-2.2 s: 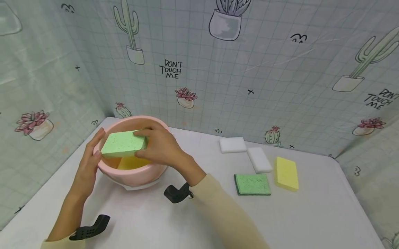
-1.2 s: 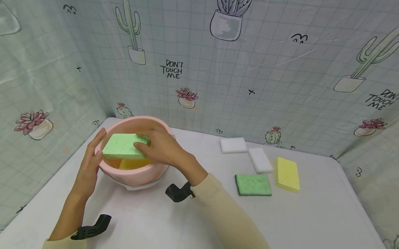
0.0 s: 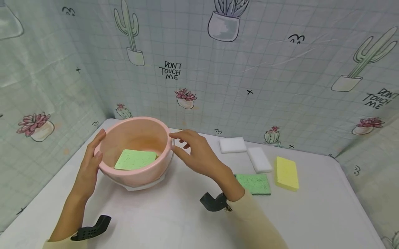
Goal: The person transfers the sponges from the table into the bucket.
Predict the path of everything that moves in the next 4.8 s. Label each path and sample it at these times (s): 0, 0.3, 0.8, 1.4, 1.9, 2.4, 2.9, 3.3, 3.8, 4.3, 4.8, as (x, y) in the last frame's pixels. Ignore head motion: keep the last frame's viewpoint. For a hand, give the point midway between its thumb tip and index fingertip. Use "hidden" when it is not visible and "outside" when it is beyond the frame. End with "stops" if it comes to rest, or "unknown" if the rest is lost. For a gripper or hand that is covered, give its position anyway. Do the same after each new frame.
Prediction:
right hand: (169, 142) (192, 146) (227, 154) (252, 170) (259, 177) (259, 181) (256, 186) (257, 187) stops

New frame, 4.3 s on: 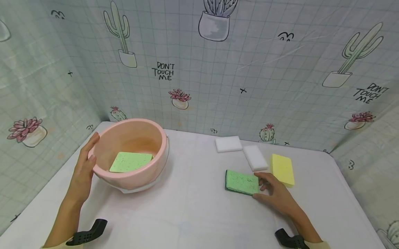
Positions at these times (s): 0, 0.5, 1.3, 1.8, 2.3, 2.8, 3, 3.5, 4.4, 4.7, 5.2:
green sponge with dark scouring pad: (242, 182) (243, 180) (239, 176) (227, 167) (210, 156) (194, 148) (184, 145) (157, 145) (124, 147) (121, 149) (119, 149)
right hand: (253, 186) (255, 185) (252, 180) (242, 170) (226, 160) (210, 150) (201, 147) (174, 145) (136, 146) (131, 149) (127, 150)

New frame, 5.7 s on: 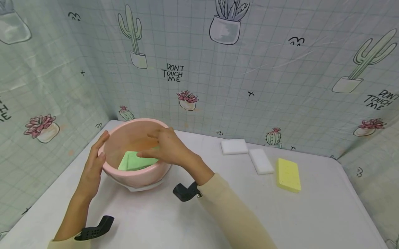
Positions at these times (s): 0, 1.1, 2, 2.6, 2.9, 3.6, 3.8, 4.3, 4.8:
white sponge: (234, 147) (234, 147) (234, 147) (234, 147) (232, 146) (222, 147) (222, 147) (221, 148) (219, 149)
right hand: (140, 144) (174, 143) (225, 147) (233, 150) (232, 150) (230, 153) (230, 153) (230, 154) (227, 154)

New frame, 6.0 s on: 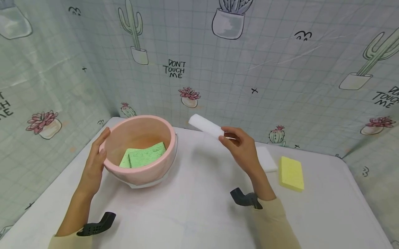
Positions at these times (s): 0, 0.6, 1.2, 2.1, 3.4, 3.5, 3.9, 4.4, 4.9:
white sponge: (207, 127) (173, 125) (156, 130) (146, 138) (147, 137) (144, 135) (146, 133) (149, 139) (150, 141)
right hand: (220, 135) (188, 127) (164, 126) (148, 130) (144, 135) (145, 132) (145, 127) (145, 128) (164, 125)

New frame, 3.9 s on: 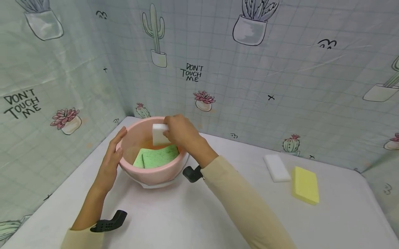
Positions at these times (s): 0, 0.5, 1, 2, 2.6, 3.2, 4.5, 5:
white sponge: (161, 134) (163, 140) (167, 142) stops
white sponge: (277, 168) (277, 168) (277, 168) (277, 168) (277, 168) (277, 168) (270, 164) (272, 164)
yellow sponge: (305, 185) (305, 185) (305, 185) (305, 185) (305, 185) (306, 184) (289, 168) (269, 151)
right hand: (161, 129) (160, 129) (180, 127) (265, 160) (299, 181) (304, 189) (294, 176) (276, 160)

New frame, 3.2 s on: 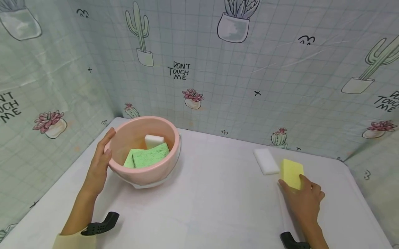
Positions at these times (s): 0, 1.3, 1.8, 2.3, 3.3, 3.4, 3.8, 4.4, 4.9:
white sponge: (267, 161) (255, 158) stops
yellow sponge: (292, 175) (275, 161) (255, 145) (235, 134) (171, 133) (164, 135) (153, 139) (150, 148) (144, 148)
right hand: (291, 180) (281, 169) (263, 154) (244, 142) (182, 137) (175, 138) (162, 138) (155, 142) (150, 148)

